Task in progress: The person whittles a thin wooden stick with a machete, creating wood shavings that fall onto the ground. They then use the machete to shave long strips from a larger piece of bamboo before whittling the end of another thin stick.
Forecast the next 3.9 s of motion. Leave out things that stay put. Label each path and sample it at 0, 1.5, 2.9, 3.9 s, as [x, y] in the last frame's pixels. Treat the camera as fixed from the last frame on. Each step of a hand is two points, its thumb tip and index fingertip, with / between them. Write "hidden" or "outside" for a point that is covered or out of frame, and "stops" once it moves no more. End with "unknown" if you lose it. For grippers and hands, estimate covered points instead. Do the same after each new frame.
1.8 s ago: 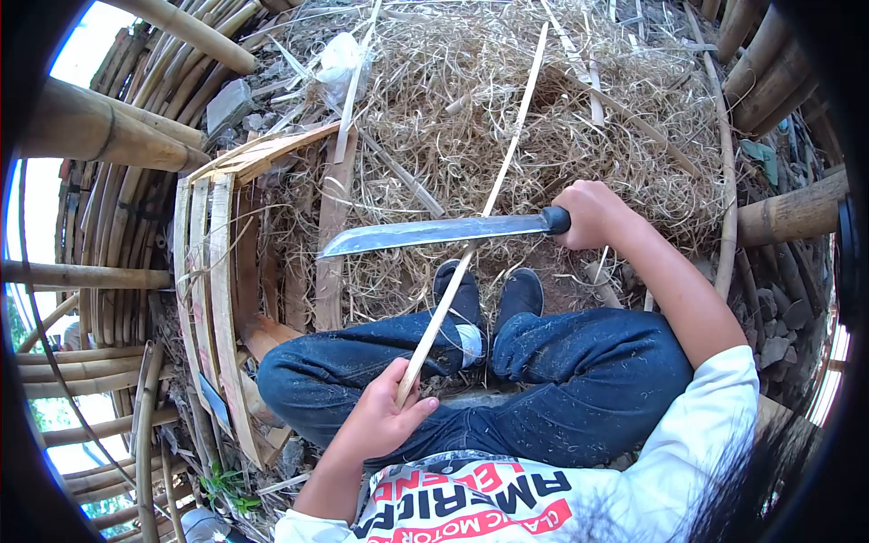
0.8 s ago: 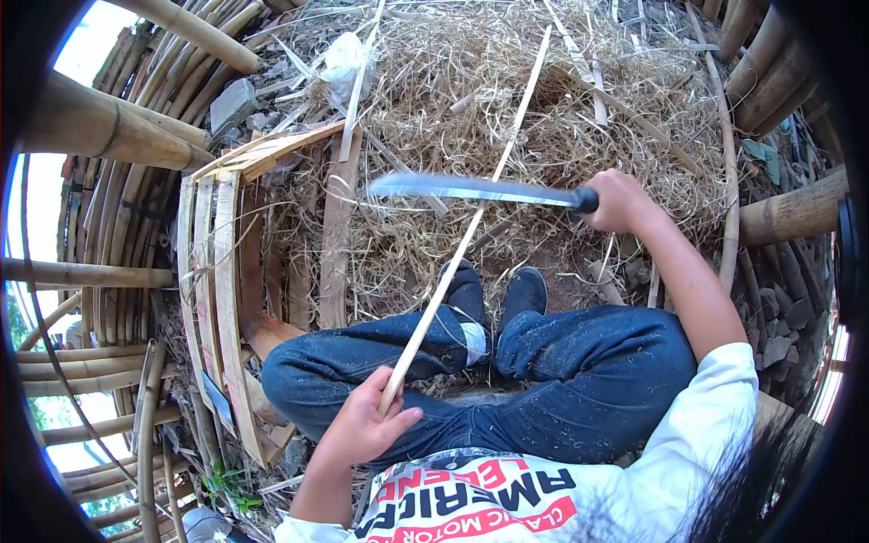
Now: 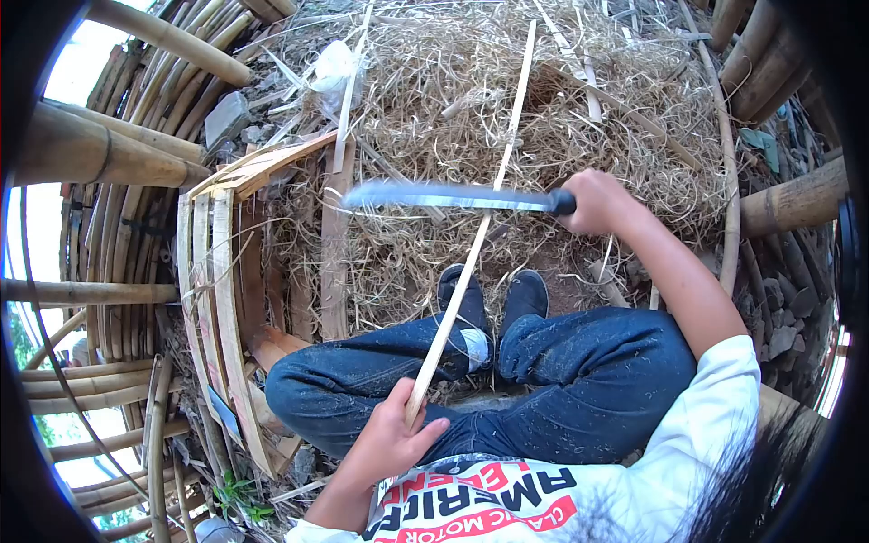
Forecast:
machete with black handle: [475, 198] [513, 157] [508, 142] [527, 156]
long thin bamboo stick: [485, 223] [509, 217] [504, 224] [503, 230]
left hand: [450, 419]/[424, 405] [458, 441]/[433, 419] [476, 448]/[445, 414] [445, 434]/[437, 401]
right hand: [568, 213]/[572, 211] [588, 193]/[594, 184] [577, 171]/[582, 162] [586, 187]/[591, 177]

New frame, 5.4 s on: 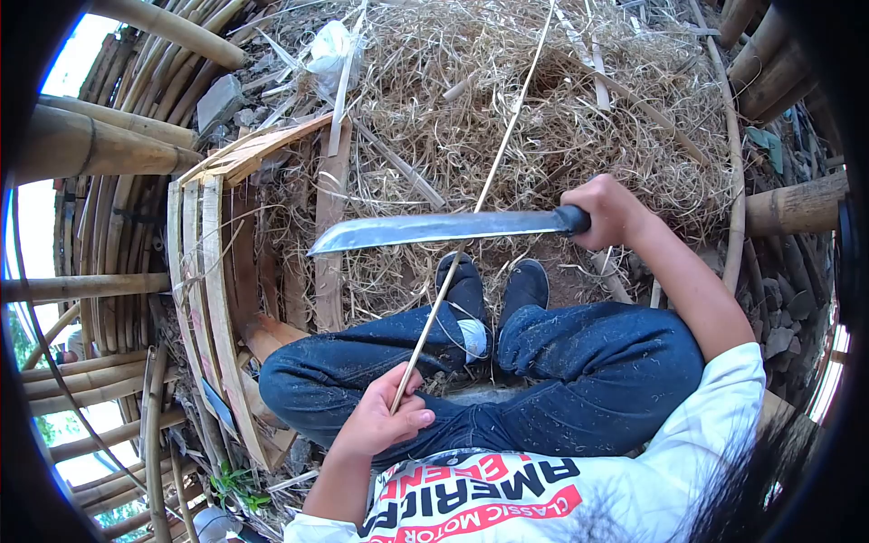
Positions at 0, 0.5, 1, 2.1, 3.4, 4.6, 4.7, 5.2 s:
machete with black handle: [468, 224] [453, 199] [446, 192] [463, 279] [434, 359] [506, 222] [505, 223] [441, 327]
long thin bamboo stick: [479, 205] [469, 206] [482, 199] [500, 247] [508, 245] [493, 259] [493, 257] [509, 245]
left hand: [436, 412]/[405, 392] [435, 408]/[403, 381] [449, 399]/[422, 379] [495, 442]/[469, 419] [497, 424]/[476, 412] [486, 444]/[467, 423] [479, 440]/[459, 420] [467, 429]/[450, 411]
right hand: [571, 223]/[574, 213] [562, 254]/[576, 249] [563, 240]/[569, 232] [568, 306]/[569, 295] [512, 390]/[537, 376] [579, 282]/[594, 278] [571, 295]/[588, 293] [530, 351]/[546, 338]

